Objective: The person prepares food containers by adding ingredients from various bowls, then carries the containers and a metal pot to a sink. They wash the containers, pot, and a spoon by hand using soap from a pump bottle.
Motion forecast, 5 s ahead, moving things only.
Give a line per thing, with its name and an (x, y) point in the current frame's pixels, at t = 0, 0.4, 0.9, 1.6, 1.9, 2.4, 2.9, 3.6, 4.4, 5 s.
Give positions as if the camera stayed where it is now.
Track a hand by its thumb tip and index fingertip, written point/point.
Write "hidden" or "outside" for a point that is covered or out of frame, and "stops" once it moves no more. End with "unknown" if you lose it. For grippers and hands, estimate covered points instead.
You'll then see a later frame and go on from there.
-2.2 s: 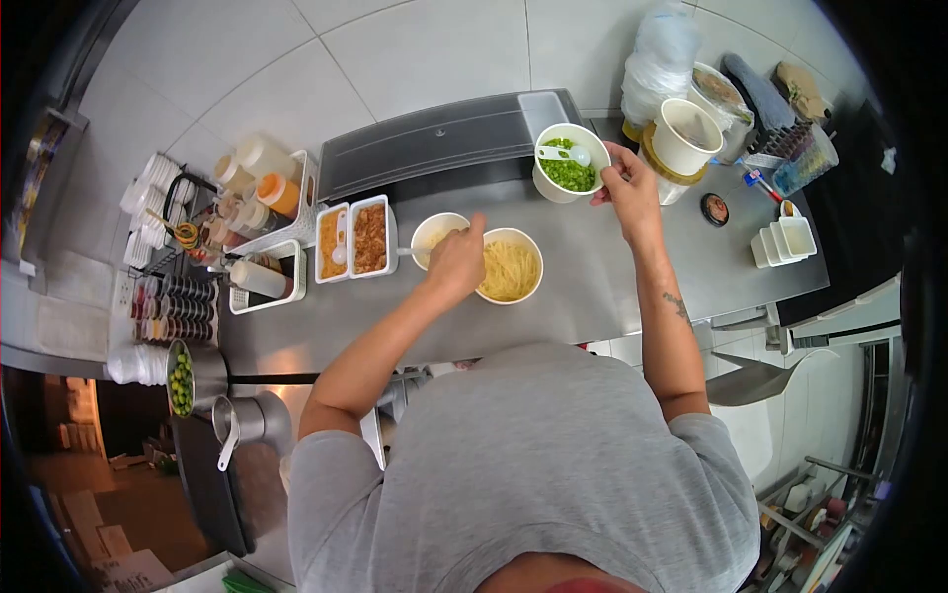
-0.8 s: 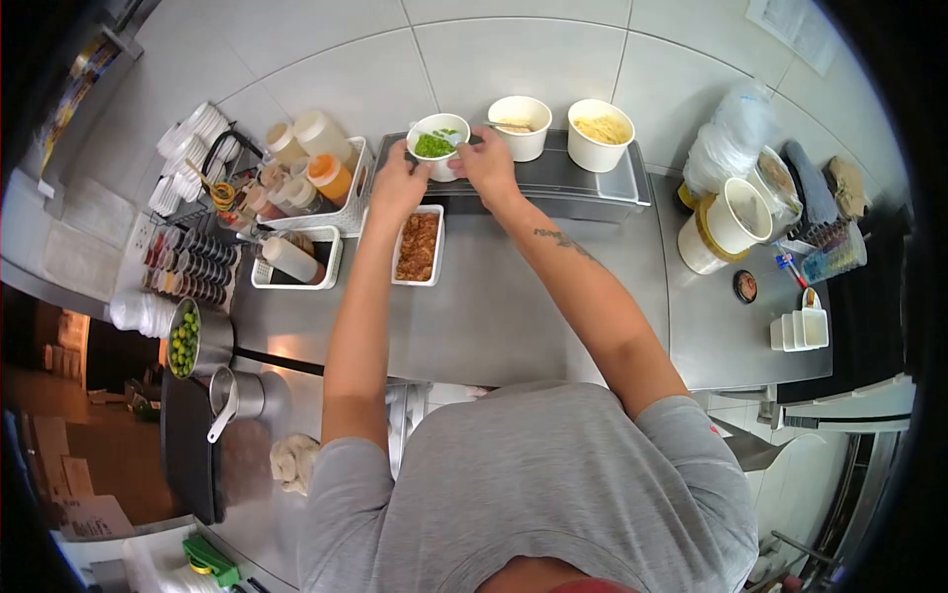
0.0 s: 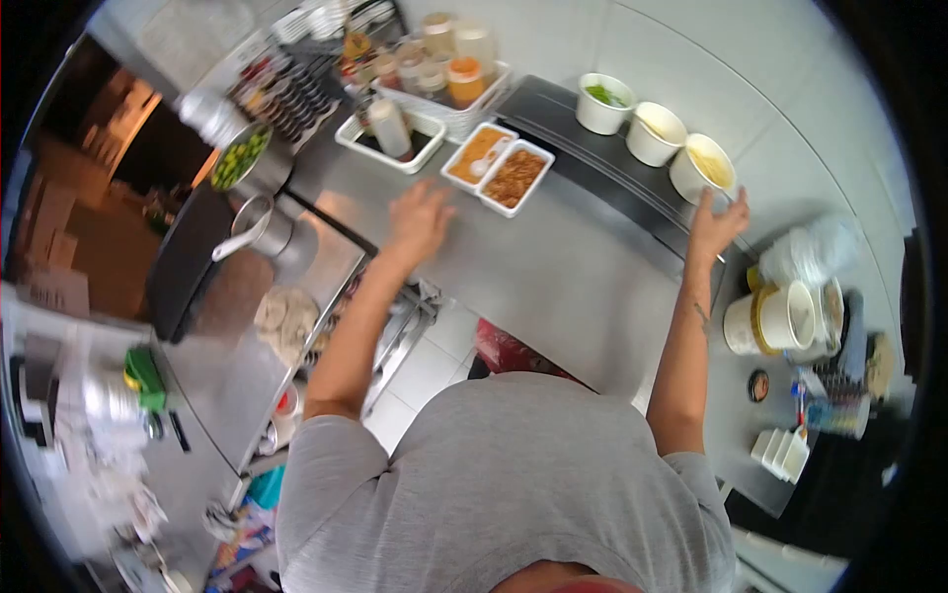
beige cleaning cloth: (286, 322) (287, 309) (255, 302) (391, 316) (470, 323) (601, 333) (607, 330) (607, 330) (661, 249) (688, 268)
metal pot with white spoon and utensils: (267, 228) (267, 228) (260, 224) (334, 219) (482, 285) (668, 416) (698, 376) stops
left hand: (446, 210)/(445, 190) (303, 299)/(283, 285) (271, 308)/(254, 286) (336, 234)/(341, 217) (454, 304)/(475, 287) (610, 363)/(634, 343) (481, 156)/(480, 152) (451, 151)/(453, 147) (646, 258)/(670, 251) (682, 266)/(698, 260)
right hand: (706, 190)/(740, 189) (547, 184)/(546, 168) (265, 213)/(276, 201) (351, 218)/(364, 214) (505, 319)/(522, 320) (668, 447)/(677, 455) (714, 424)/(722, 434) (523, 191)/(540, 190) (722, 354)/(721, 347) (719, 244)/(723, 234)

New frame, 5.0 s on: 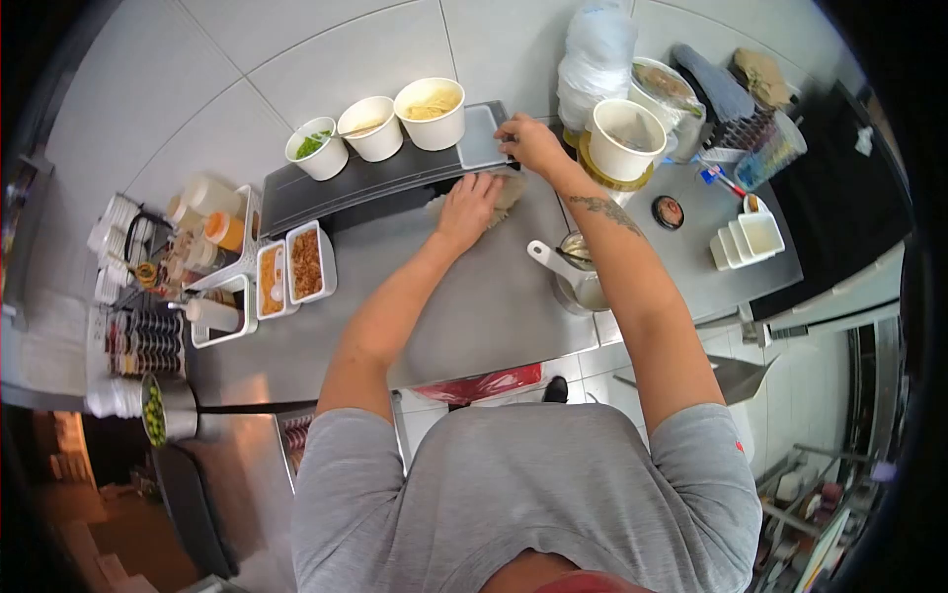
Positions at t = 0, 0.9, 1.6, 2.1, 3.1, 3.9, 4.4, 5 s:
beige cleaning cloth: (496, 197) (500, 189) (498, 190) (397, 255) (284, 378) (621, 274) (491, 360) (265, 396)
metal pot with white spoon and utensils: (581, 274) (581, 274) (581, 274) (581, 274) (591, 273) (710, 336) (673, 338) (539, 380)
left hand: (487, 203)/(495, 184) (487, 204)/(502, 181) (500, 202)/(509, 185) (402, 238)/(375, 224) (284, 374)/(261, 363) (644, 299)/(645, 256) (496, 378)/(512, 351) (255, 402)/(246, 379)
right hand: (504, 151)/(500, 139) (504, 150)/(499, 138) (502, 150)/(499, 136) (504, 149)/(500, 137) (620, 270)/(615, 245) (728, 354)/(737, 324) (697, 359)/(709, 323) (574, 400)/(586, 362)

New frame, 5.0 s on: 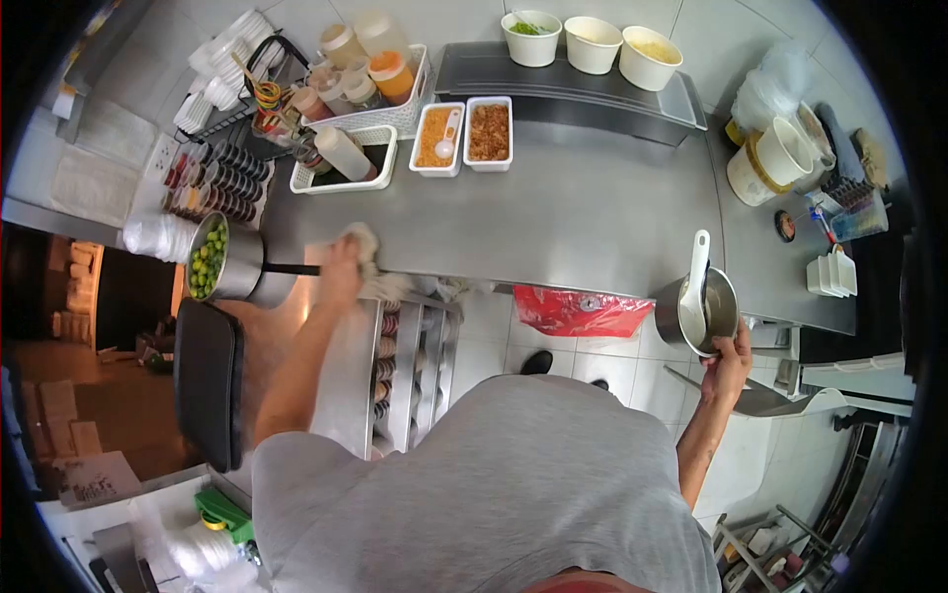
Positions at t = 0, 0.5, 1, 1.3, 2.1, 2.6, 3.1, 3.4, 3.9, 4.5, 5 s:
beige cleaning cloth: (366, 264) (316, 271) (565, 266) (728, 295) (724, 301) (764, 376) (791, 311) (795, 314) (788, 306) (773, 305) (783, 278)
metal pot with white spoon and utensils: (699, 311) (714, 311) (748, 375) (755, 442) (754, 482) (776, 445) (764, 468) (746, 495) (723, 539) (724, 544) (739, 535)
stack of white rectangular containers: (832, 274) (832, 274) (832, 274) (832, 274) (832, 274) (832, 274) (834, 275) (838, 280) (829, 265) (821, 253) (821, 253)
left hand: (354, 267)/(353, 237) (312, 275)/(301, 271) (560, 289)/(574, 252) (720, 305)/(743, 286) (726, 291)/(753, 287) (779, 363)/(781, 353) (821, 298)/(820, 255) (825, 302)/(826, 263) (816, 290)/(815, 249) (798, 276)/(807, 262) (849, 304)/(850, 294)
right hand: (718, 340)/(731, 311) (731, 342)/(747, 317) (758, 410)/(775, 390) (756, 473)/(775, 459) (756, 509)/(770, 498) (780, 469)/(790, 463) (767, 490)/(775, 490) (748, 517)/(754, 520) (720, 560)/(727, 562) (718, 568)/(729, 566) (740, 555)/(743, 557)

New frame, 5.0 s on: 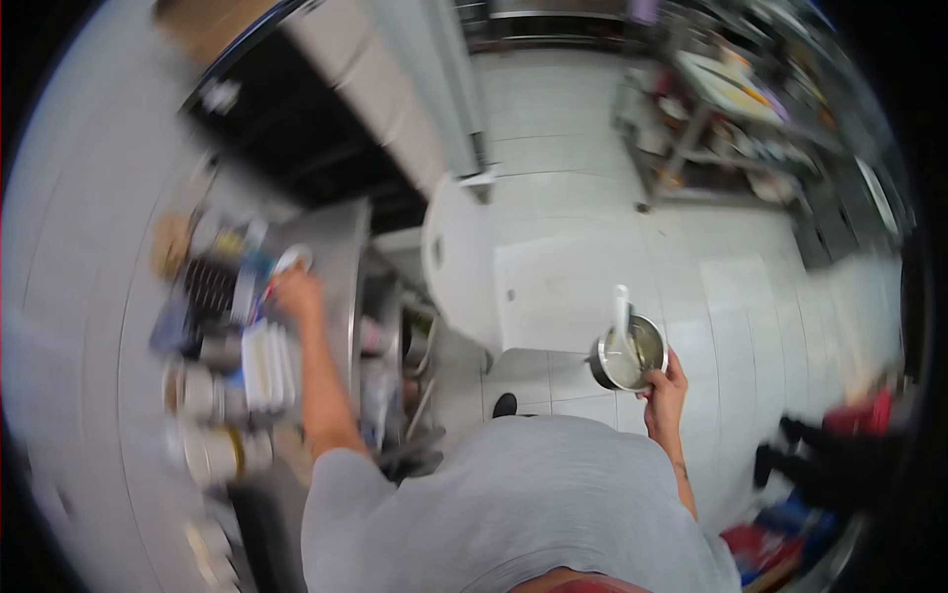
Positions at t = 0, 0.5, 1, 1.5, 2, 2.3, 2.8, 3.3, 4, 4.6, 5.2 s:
beige cleaning cloth: (292, 449) (292, 449) (292, 449) (292, 449) (311, 453) (336, 448) (322, 403) (324, 394) (504, 314) (792, 210) (829, 167)
metal pot with white spoon and utensils: (628, 353) (641, 375) (660, 411) (634, 407) (584, 395) (539, 379) (539, 372) (579, 355) (710, 365) (816, 376) (848, 309)
stack of white rectangular containers: (268, 366) (268, 366) (268, 366) (268, 366) (268, 366) (268, 366) (270, 360) (270, 349) (458, 201) (785, 148) (825, 130)
left hand: (308, 273)/(298, 273) (301, 248)/(291, 256) (337, 234)/(334, 241) outside (322, 439)/(298, 433) (306, 421)/(291, 423) (298, 373)/(267, 388) (298, 366)/(268, 375) (494, 266)/(445, 236) (791, 187)/(775, 151) (828, 152)/(818, 128)
right hand: (649, 375)/(660, 341) (651, 401)/(669, 375) (669, 436)/(688, 408) (657, 424)/(664, 389) (610, 411)/(615, 374) (564, 396)/(568, 359) (562, 388)/(568, 356) (599, 374)/(607, 344) (724, 387)/(732, 363) (820, 393)/(828, 390) (854, 321)/(857, 323)

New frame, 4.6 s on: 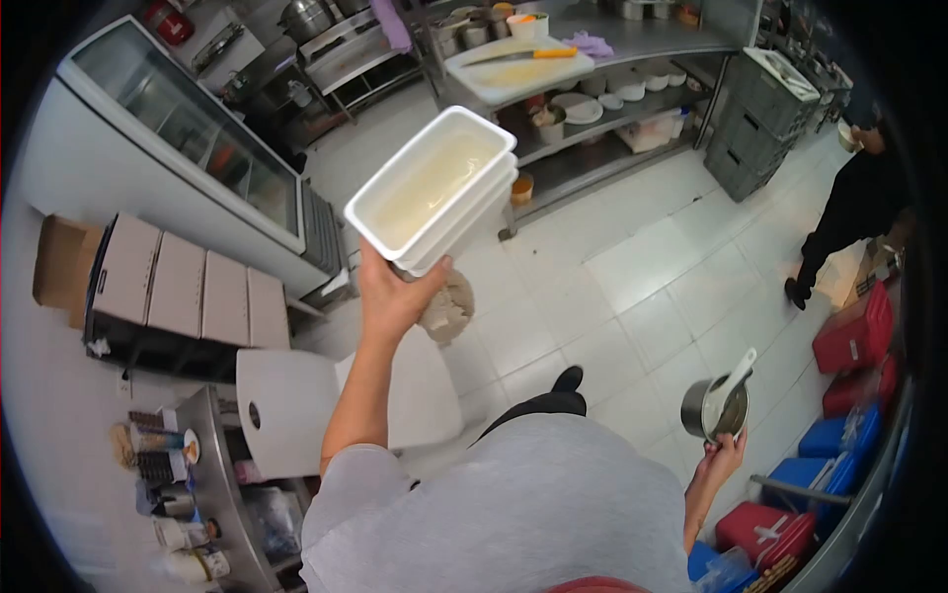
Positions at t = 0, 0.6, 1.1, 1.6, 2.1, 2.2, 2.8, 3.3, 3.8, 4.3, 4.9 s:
beige cleaning cloth: (446, 307) (645, 94) (747, 88) (801, 74) (831, 88) (834, 87) (834, 73) hidden hidden hidden hidden
metal pot with white spoon and utensils: (715, 409) (772, 269) (818, 234) (854, 219) (868, 202) (870, 192) (865, 155) (862, 134) (853, 103) (854, 99) hidden
stack of white rectangular containers: (432, 190) (614, 46) (717, 48) (791, 56) (822, 71) (823, 70) (825, 62) (835, 70) (834, 68) (839, 73) hidden
left hand: (445, 262)/(401, 220) (628, 78)/(598, 52) (730, 70)/(712, 49) (794, 69)/(782, 53) (825, 81)/(815, 68) (827, 80)/(818, 67) (828, 70)/(821, 60) (838, 77)/(832, 68) stops
right hand: (722, 436)/(744, 419) (783, 289)/(792, 283) (826, 250)/(831, 248) (856, 232)/(862, 239) (872, 212)/(875, 217) (874, 202)/(877, 206) (869, 163)/(871, 165) (867, 140)/(868, 141) unknown

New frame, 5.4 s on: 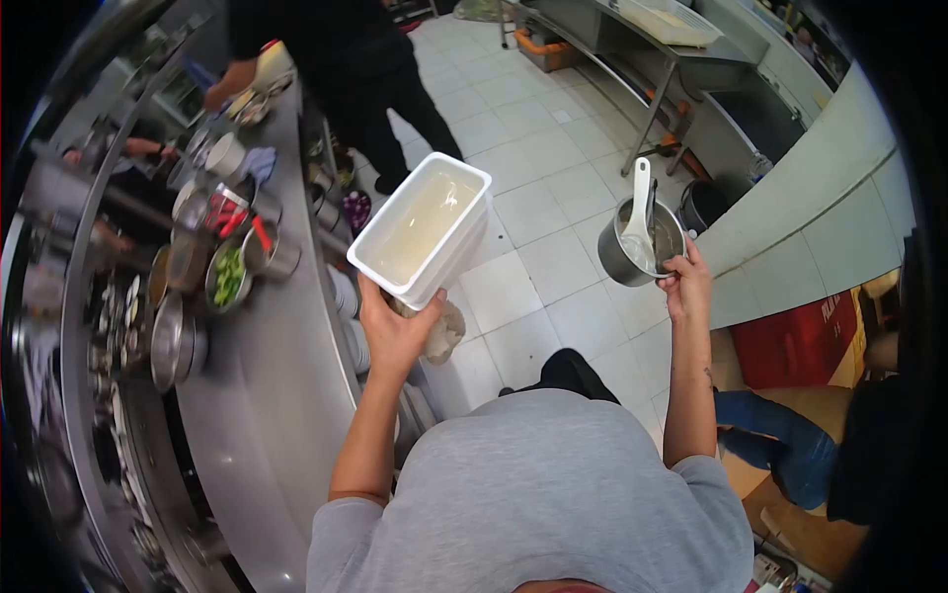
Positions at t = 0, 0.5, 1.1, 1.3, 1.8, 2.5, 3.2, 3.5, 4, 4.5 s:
beige cleaning cloth: (441, 332) (457, 184) (474, 67) (500, 36) (531, 2) (561, 17) (600, 31) (629, 42) (653, 41) (638, 57)
metal pot with white spoon and utensils: (641, 243) (621, 103) (566, 13) outside outside (602, 21) (600, 39) stops
stack of white rectangular containers: (422, 230) (447, 80) outside outside outside (596, 3) (604, 20) (607, 27) stops
left hand: (439, 293)/(391, 259) (462, 88)/(430, 71) outside outside outside outside outside outside outside outside
right hand: (669, 262)/(676, 232) (640, 108)/(645, 97) (577, 12)/(585, 9) outside outside (608, 16)/(613, 18) outside outside outside outside

